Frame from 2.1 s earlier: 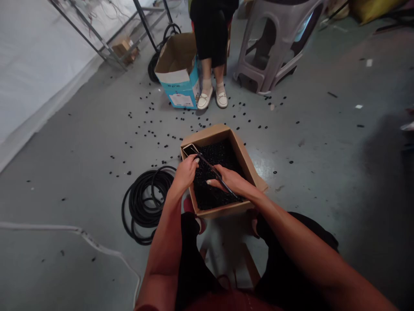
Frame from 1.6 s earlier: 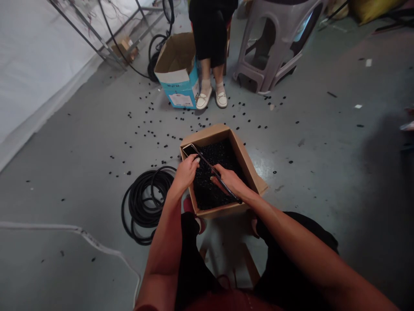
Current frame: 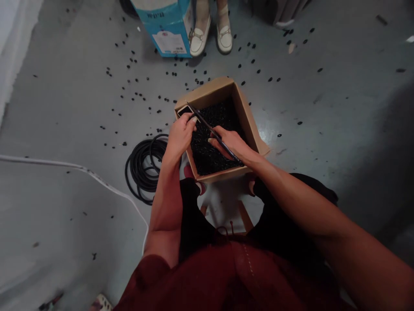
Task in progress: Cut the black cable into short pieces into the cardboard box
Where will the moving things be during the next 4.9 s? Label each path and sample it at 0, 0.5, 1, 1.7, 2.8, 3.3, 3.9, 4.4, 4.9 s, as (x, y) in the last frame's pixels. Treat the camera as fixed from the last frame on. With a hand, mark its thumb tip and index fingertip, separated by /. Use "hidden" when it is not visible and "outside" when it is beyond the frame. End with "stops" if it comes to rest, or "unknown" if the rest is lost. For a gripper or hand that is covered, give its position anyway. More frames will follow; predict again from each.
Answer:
large dark scissors: (214, 134) (214, 135) (213, 135) (220, 123) (214, 130) (214, 130) stops
left hand: (196, 116)/(198, 117) (195, 119)/(199, 122) (194, 120)/(198, 126) (193, 117)/(197, 108) (194, 115)/(199, 115) (195, 116)/(201, 120) (197, 120)/(202, 125) stops

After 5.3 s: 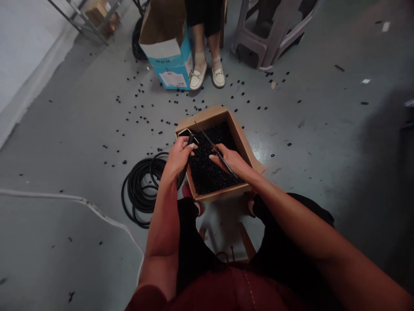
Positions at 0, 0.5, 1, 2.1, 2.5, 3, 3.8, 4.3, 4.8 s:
left hand: (194, 145)/(195, 139) (195, 143)/(195, 135) (197, 146)/(198, 138) (195, 147)/(198, 142) (191, 144)/(194, 139) (194, 144)/(198, 141) (196, 145)/(200, 143) (195, 147)/(198, 152) (195, 147)/(197, 151)
right hand: (211, 158)/(212, 152) (206, 164)/(211, 156) (208, 162)/(210, 156) (212, 160)/(215, 162) (209, 160)/(213, 154) (206, 165)/(211, 158) (206, 163)/(211, 159) (215, 164)/(214, 162) (216, 163)/(216, 163)

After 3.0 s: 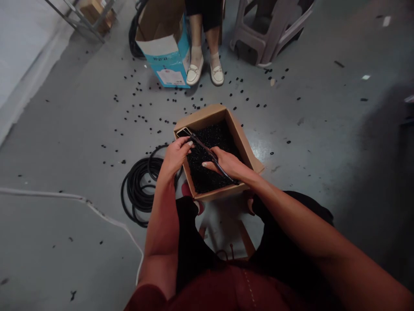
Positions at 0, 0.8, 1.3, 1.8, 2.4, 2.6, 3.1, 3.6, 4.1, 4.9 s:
left hand: (192, 143)/(196, 140) (193, 144)/(198, 142) (193, 146)/(196, 151) (193, 146)/(195, 151) (191, 143)/(195, 145) (193, 144)/(196, 145) (196, 145)/(199, 151) (196, 145)/(199, 151) (194, 147)/(194, 156) (197, 153)/(195, 161)
right hand: (204, 164)/(209, 157) (204, 162)/(209, 158) (214, 163)/(212, 161) (215, 162)/(214, 162) (206, 165)/(211, 158) (205, 165)/(210, 157) (205, 165)/(210, 158) (209, 161)/(212, 161) (211, 164)/(212, 163) (216, 169)/(217, 168)

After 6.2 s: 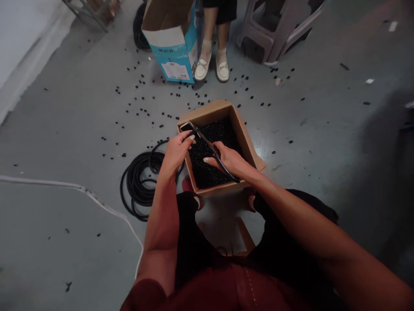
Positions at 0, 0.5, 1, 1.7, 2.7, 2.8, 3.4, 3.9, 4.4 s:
large dark scissors: (213, 149) (215, 149) (215, 149) (216, 150) (220, 140) (220, 140) (216, 149) stops
coiled black cable: (145, 181) (146, 180) (147, 180) (148, 180) (150, 178) (150, 178) stops
right hand: (206, 160)/(211, 151) (207, 162)/(212, 151) (208, 161)/(213, 152) (216, 158)/(216, 156) (216, 149)/(218, 152) (215, 149)/(217, 151) (208, 158)/(212, 152) (209, 160)/(212, 153) (212, 155)/(215, 154)

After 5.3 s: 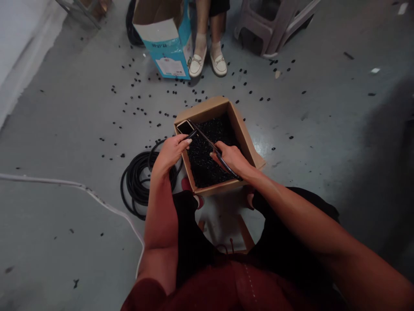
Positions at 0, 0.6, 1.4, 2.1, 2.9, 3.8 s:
large dark scissors: (215, 149) (213, 152) (205, 153) (206, 152) (211, 149) (210, 151)
coiled black cable: (145, 180) (141, 184) (134, 187) (136, 185) (142, 181) (146, 180)
left hand: (190, 140)/(192, 145) (189, 143)/(192, 146) (176, 142)/(181, 138) (182, 142)/(188, 135) (190, 140)/(196, 134) (190, 141)/(195, 138)
right hand: (213, 155)/(214, 154) (211, 158)/(212, 159) (197, 161)/(202, 155) (197, 163)/(202, 155) (206, 156)/(208, 154) (213, 160)/(211, 159)

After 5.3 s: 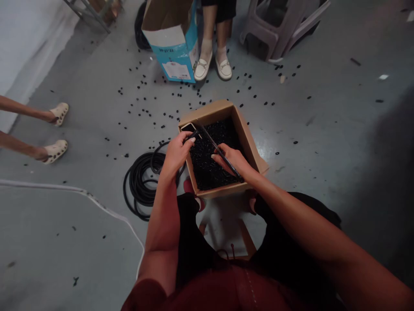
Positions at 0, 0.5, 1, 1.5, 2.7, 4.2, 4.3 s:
large dark scissors: (218, 149) (216, 149) (214, 153) (215, 152) (215, 153) (215, 157) (215, 158)
left hand: (193, 140)/(195, 136) (193, 138)/(195, 136) (196, 139)/(201, 136) (198, 141)/(203, 139) (199, 142)/(203, 136) (198, 148)/(198, 155) (198, 149)/(198, 155)
right hand: (213, 156)/(215, 155) (210, 160)/(213, 150) (207, 164)/(212, 154) (208, 164)/(213, 155) (207, 164)/(213, 155) (217, 165)/(216, 162) (217, 166)/(215, 164)

